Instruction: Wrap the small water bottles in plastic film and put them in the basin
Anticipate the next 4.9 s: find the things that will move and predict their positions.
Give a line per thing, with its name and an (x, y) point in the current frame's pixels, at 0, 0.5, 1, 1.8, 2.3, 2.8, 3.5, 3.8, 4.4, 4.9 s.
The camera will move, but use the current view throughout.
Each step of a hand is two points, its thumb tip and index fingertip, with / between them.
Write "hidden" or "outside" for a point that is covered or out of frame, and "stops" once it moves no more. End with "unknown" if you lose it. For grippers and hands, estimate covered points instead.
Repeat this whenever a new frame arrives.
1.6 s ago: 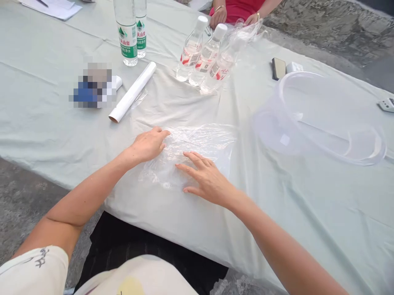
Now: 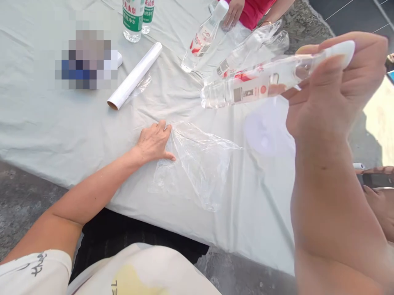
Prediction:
small water bottle with red label: (271, 79) (185, 159) (181, 156) (180, 156) (181, 156) (182, 155) (182, 154) (181, 154) (176, 154) (176, 155)
sheet of clear plastic film: (196, 164) (198, 171) (198, 164) (198, 164) (196, 162) (188, 164) (187, 165) (189, 164) (187, 162) (189, 158)
left hand: (175, 159)/(171, 130) (174, 157)/(170, 132) (165, 139)/(157, 136) (184, 184)/(177, 161) (163, 179)/(164, 177) (160, 175)/(157, 174) (193, 181)/(177, 169) (184, 180)/(175, 168) (171, 178)/(165, 164) (174, 179)/(166, 163)
right hand: (327, 52)/(307, 53) (186, 121)/(181, 130) (183, 125)/(184, 129) (195, 123)/(198, 134) unknown

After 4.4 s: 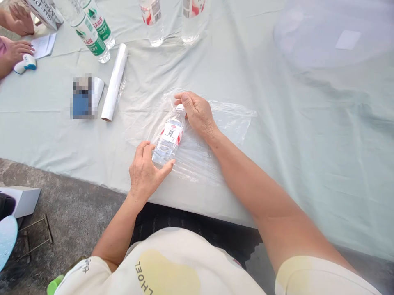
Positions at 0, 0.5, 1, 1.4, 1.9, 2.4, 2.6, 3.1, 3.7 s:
small water bottle with red label: (170, 137) (172, 137) (171, 143) (181, 141) (205, 137) (239, 154) (252, 155) (253, 160) (263, 111)
sheet of clear plastic film: (194, 139) (194, 135) (193, 140) (200, 138) (219, 135) (241, 149) (260, 150) (253, 157) (257, 112)
left hand: (170, 161)/(157, 149) (172, 161)/(157, 148) (156, 171)/(160, 163) (160, 153)/(168, 142) (221, 171)/(224, 159) (295, 274)/(283, 261) (253, 212)/(248, 219) (235, 180)/(234, 178) (198, 109)/(205, 110)
right hand: (181, 90)/(174, 101) (218, 71)/(215, 64) (170, 133)/(164, 125) (183, 139)/(177, 127) (242, 133)/(232, 129) (244, 137)/(245, 131) (265, 135)/(264, 122) (257, 126)/(260, 127) (274, 98)/(261, 79)

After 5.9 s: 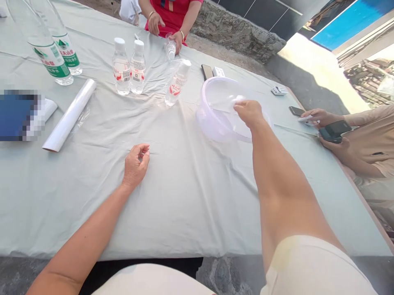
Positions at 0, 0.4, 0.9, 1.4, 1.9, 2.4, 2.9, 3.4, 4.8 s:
sheet of clear plastic film: (237, 102) (168, 160) (169, 169) (170, 177) (176, 173) (173, 183) (176, 177) (175, 180) (157, 185)
left hand: (147, 154)/(149, 149) (161, 164)/(159, 155) (164, 166)/(156, 164) (165, 169)/(159, 168) (157, 164)/(151, 164) (172, 179)/(168, 176) (135, 151)/(134, 150) (146, 186)/(155, 175) (134, 198)/(142, 161)
right hand: (235, 100)/(231, 105) (174, 165)/(176, 158) (185, 168)/(181, 169) (184, 168)/(182, 165) (203, 158)/(199, 166) (185, 166)/(186, 169) (198, 159)/(200, 160) (195, 160)/(196, 158) (186, 182)/(180, 173)

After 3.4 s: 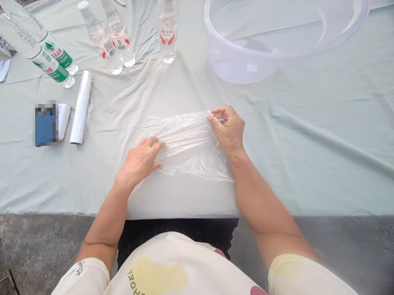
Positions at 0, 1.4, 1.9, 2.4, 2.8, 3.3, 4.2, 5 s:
small water bottle with red label: (120, 34) (120, 34) (125, 40) (168, 110) (153, 156) (158, 157) (160, 158) (196, 151)
sheet of clear plastic film: (188, 146) (169, 155) (164, 158) (172, 159) (176, 153) (171, 152) (185, 154) (209, 148)
left hand: (158, 158)/(166, 145) (151, 171)/(150, 135) (154, 172)/(148, 135) (152, 172)/(148, 134) (150, 169)/(147, 132) (125, 150)/(126, 151) (158, 187)/(159, 190) (231, 204)/(228, 180)
right hand: (209, 118)/(211, 116) (192, 143)/(186, 135) (124, 55)/(126, 38) (158, 93)/(161, 118) (150, 156)/(159, 154) (158, 160)/(170, 147) (158, 134)/(157, 142) (214, 127)/(209, 131)

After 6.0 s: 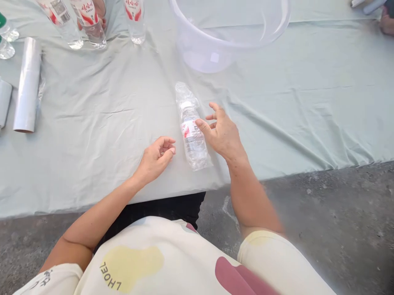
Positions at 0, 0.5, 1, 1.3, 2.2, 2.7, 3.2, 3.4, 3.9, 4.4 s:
small water bottle with red label: (193, 134) (189, 115) (149, 105) (147, 112) (135, 43) (130, 9) stops
sheet of clear plastic film: (192, 127) (192, 105) (153, 92) (146, 112) (135, 43) (130, 9) stops
sheet of clear plastic film: (208, 30) (208, 30) (208, 30) (208, 30) (208, 30) (208, 30) (208, 34) outside (116, 109) (132, 116)
left hand: (174, 149)/(175, 144) (171, 127)/(175, 131) (130, 112)/(136, 121) (119, 112)/(126, 121) (132, 121)/(125, 107) (128, 120)/(127, 111) (128, 120)/(129, 112) (127, 119)/(127, 113) (123, 113)/(133, 112) (127, 116)/(124, 106)
right hand: (196, 122)/(205, 104) (187, 116)/(207, 88) (149, 114)/(161, 88) (147, 99)/(144, 93) unknown

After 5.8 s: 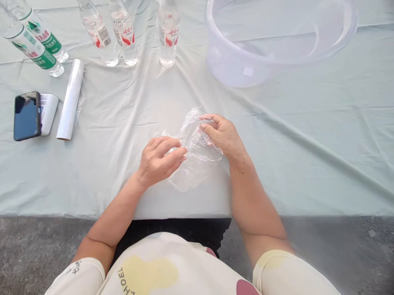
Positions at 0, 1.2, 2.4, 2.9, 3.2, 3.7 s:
small water bottle with red label: (124, 31) (124, 31) (124, 31) (122, 47) (153, 156) (156, 145)
sheet of clear plastic film: (191, 152) (181, 131) (161, 141) (162, 145) (168, 143) hidden
left hand: (179, 154)/(181, 151) (152, 148)/(157, 121) (157, 166)/(148, 132) (158, 165)/(146, 127) (157, 165)/(145, 126) unknown
right hand: (201, 127)/(198, 120) (161, 170)/(155, 160) (139, 58)/(140, 40) (116, 54)/(120, 53) (145, 154)/(147, 152) (145, 144)/(153, 125)

